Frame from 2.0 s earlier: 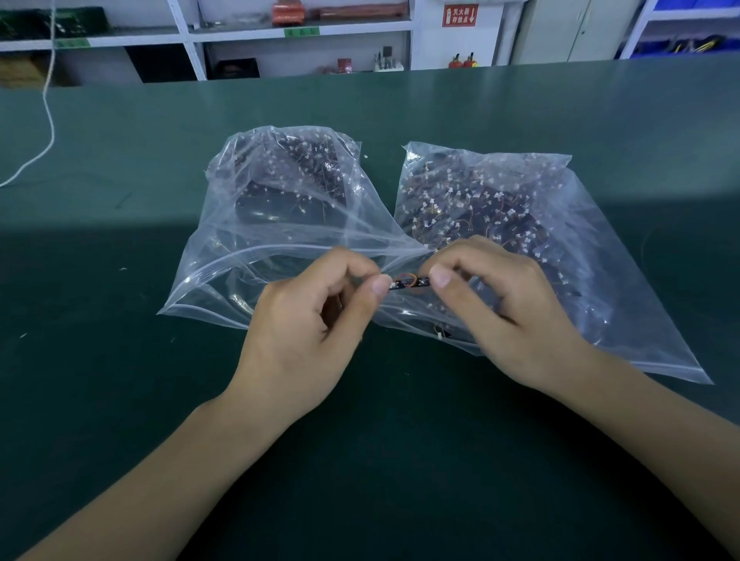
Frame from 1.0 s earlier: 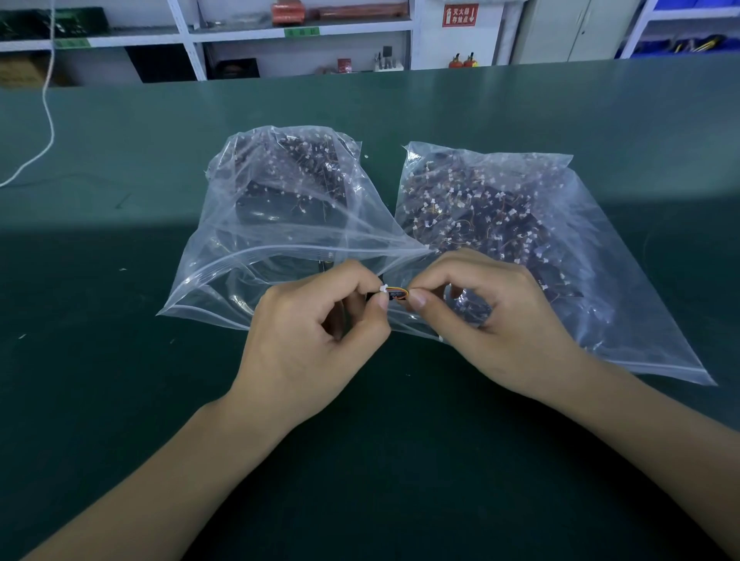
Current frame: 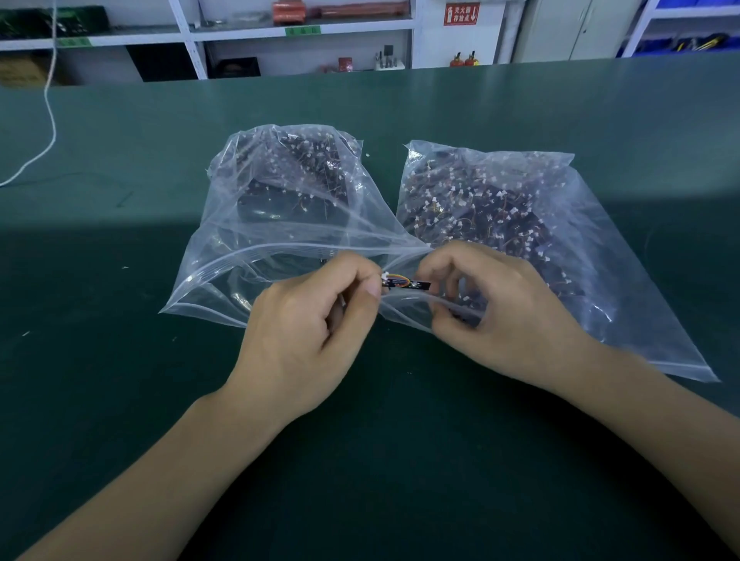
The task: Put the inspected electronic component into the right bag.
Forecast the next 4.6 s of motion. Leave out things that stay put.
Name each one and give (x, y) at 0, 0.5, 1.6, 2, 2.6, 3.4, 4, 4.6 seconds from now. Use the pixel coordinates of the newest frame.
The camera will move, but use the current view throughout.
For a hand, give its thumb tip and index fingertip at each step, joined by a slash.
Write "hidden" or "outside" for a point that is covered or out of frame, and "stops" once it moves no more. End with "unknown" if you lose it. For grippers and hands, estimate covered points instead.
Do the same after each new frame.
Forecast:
small black circuit board with wires: hidden hidden (319, 284) (349, 287) (408, 293) (407, 287) (405, 288) (395, 281)
left hand: (366, 281)/(369, 302) (369, 281)/(376, 284) (332, 295)/(312, 291) (312, 283)/(306, 288) (388, 294)/(388, 295) (388, 293)/(383, 293) (388, 293)/(381, 294) (368, 287)/(367, 291)
right hand: (437, 309)/(424, 285) (439, 282)/(429, 266) (439, 297)/(424, 286) (423, 323)/(409, 299) (412, 299)/(419, 292) (420, 284)/(423, 284) (418, 283)/(421, 283) (433, 323)/(417, 294)

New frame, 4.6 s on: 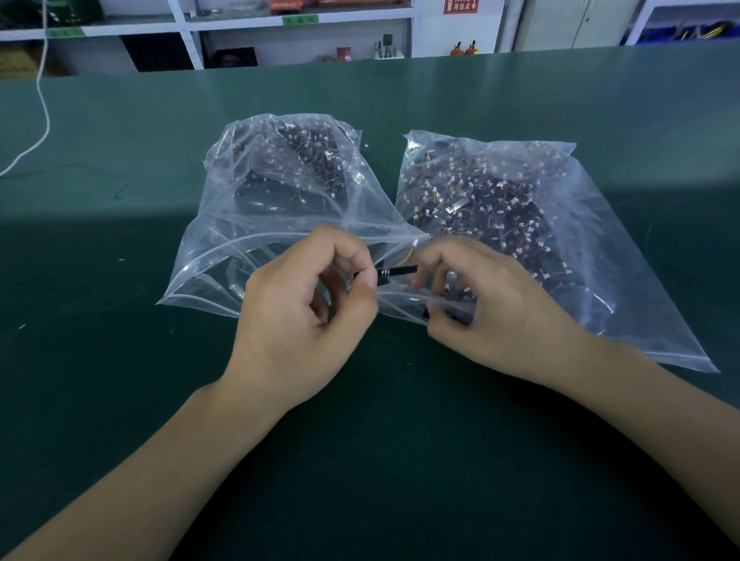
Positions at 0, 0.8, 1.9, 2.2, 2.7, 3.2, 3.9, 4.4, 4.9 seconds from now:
small black circuit board with wires: (325, 255) (325, 255) (325, 255) (325, 255) (325, 255) hidden hidden hidden (402, 278)
left hand: (365, 277)/(365, 281) (389, 305)/(386, 318) (417, 319)/(401, 326) (446, 332)/(421, 328) (436, 318)/(438, 312) (354, 263)/(324, 302) (353, 278)/(338, 254) (315, 230)/(305, 273) (343, 248)/(379, 266)
right hand: (432, 314)/(416, 284) (433, 288)/(423, 278) (418, 297)/(417, 284) (424, 289)/(421, 282) (426, 283)/(423, 279) (423, 294)/(421, 277) (422, 297)/(418, 285) (404, 313)/(415, 277) (416, 279)/(410, 272)

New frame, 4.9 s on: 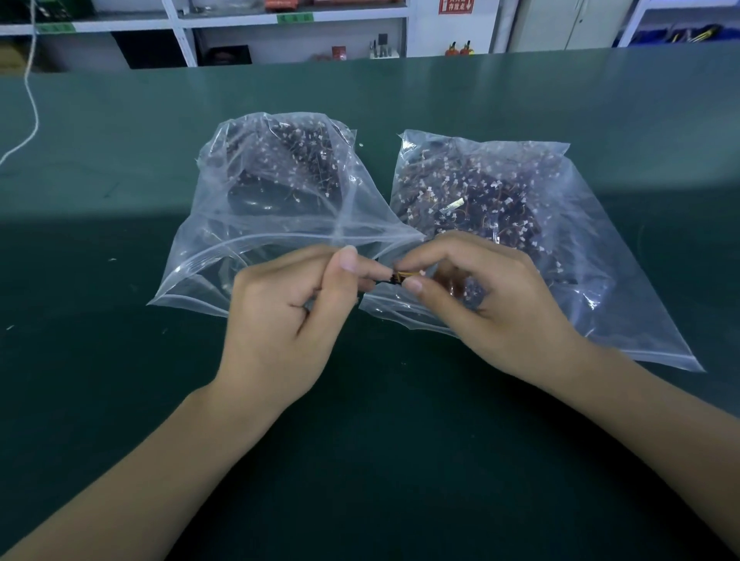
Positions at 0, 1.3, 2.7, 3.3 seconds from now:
small black circuit board with wires: (397, 278) (398, 282) (396, 316) (414, 289)
left hand: (338, 248)/(374, 266) (377, 282)/(379, 297) (367, 309)/(360, 324) (389, 279)/(395, 280)
right hand: (411, 279)/(405, 272) (417, 280)/(399, 258) (426, 318)/(394, 276) (430, 272)/(418, 249)

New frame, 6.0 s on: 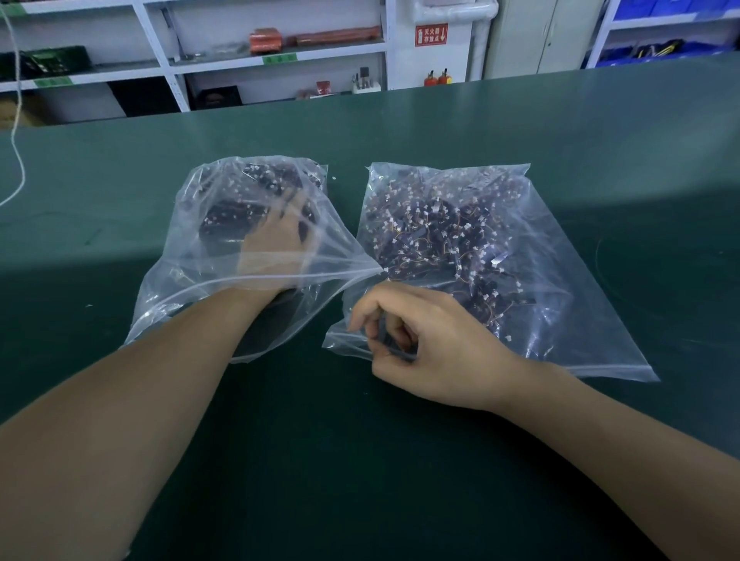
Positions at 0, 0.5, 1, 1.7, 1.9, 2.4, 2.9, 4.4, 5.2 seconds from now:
small black circuit board with wires: hidden hidden hidden hidden hidden (308, 295) (338, 308) (339, 322) (346, 319)
bunch of small wired components: hidden hidden (286, 302) (265, 316) (271, 314) (240, 303) stops
clear zip bag full of components: (486, 272) (486, 272) (489, 272) (466, 268) stops
right hand: (380, 349)/(358, 327) (381, 348)/(360, 331) (381, 349)/(358, 332) (382, 365)/(357, 354) (371, 357)/(349, 350) (376, 337)/(357, 330) (379, 328)/(363, 321) (359, 317)/(357, 315) (363, 317)/(368, 324)

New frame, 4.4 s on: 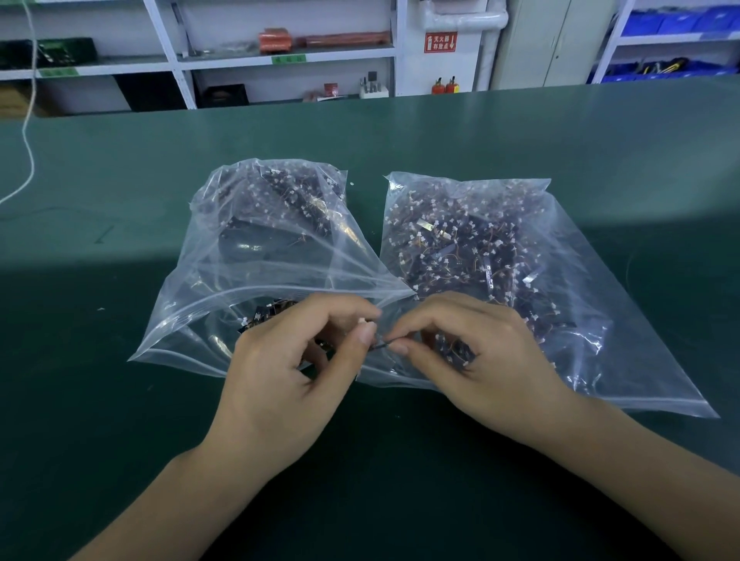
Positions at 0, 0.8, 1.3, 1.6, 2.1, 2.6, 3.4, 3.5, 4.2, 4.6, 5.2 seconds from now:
small black circuit board with wires: hidden hidden hidden hidden hidden hidden hidden hidden (336, 357) (334, 358) (372, 323)
left hand: (363, 326)/(374, 310) (361, 340)/(359, 358) (360, 342)/(358, 357) (360, 345)/(358, 359) (357, 329)/(360, 328) (357, 341)/(360, 349) (402, 361)/(400, 365) (387, 345)/(371, 367) (346, 384)/(335, 374) (347, 364)/(320, 365) (347, 341)/(342, 345)
right hand: (397, 337)/(394, 334) (401, 337)/(405, 344) (403, 340)/(405, 346) (399, 341)/(404, 347) (409, 395)/(406, 343) (422, 337)/(413, 330) (416, 331)/(407, 330) (418, 335)/(407, 333) (414, 361)/(406, 354) (413, 364)/(407, 355) (410, 324)/(412, 346)

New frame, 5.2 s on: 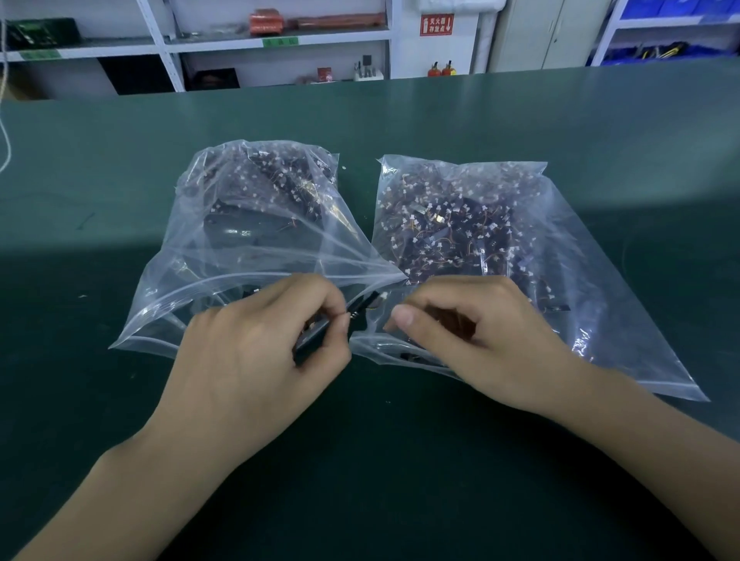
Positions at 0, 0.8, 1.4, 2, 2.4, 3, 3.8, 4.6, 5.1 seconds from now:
small black circuit board with wires: (361, 307) (381, 313) (380, 319) (380, 322) (383, 298) (397, 330) hidden hidden hidden
small black circuit board with wires: hidden hidden hidden hidden hidden hidden hidden (327, 299) (385, 323)
left hand: (334, 325)/(328, 329) (360, 324)/(357, 321) (358, 329)/(353, 344) (359, 333)/(352, 346) (345, 305)/(348, 304) (361, 325)/(366, 322) (343, 299)/(289, 358) (311, 297)/(308, 312) (356, 325)/(352, 336)
right hand: (399, 307)/(402, 330) (396, 307)/(396, 328) (395, 316)/(395, 335) (392, 319)/(395, 339) (409, 362)/(397, 327) (420, 317)/(410, 306) (421, 334)/(406, 331) (412, 336)/(409, 336) (399, 320)/(400, 324)

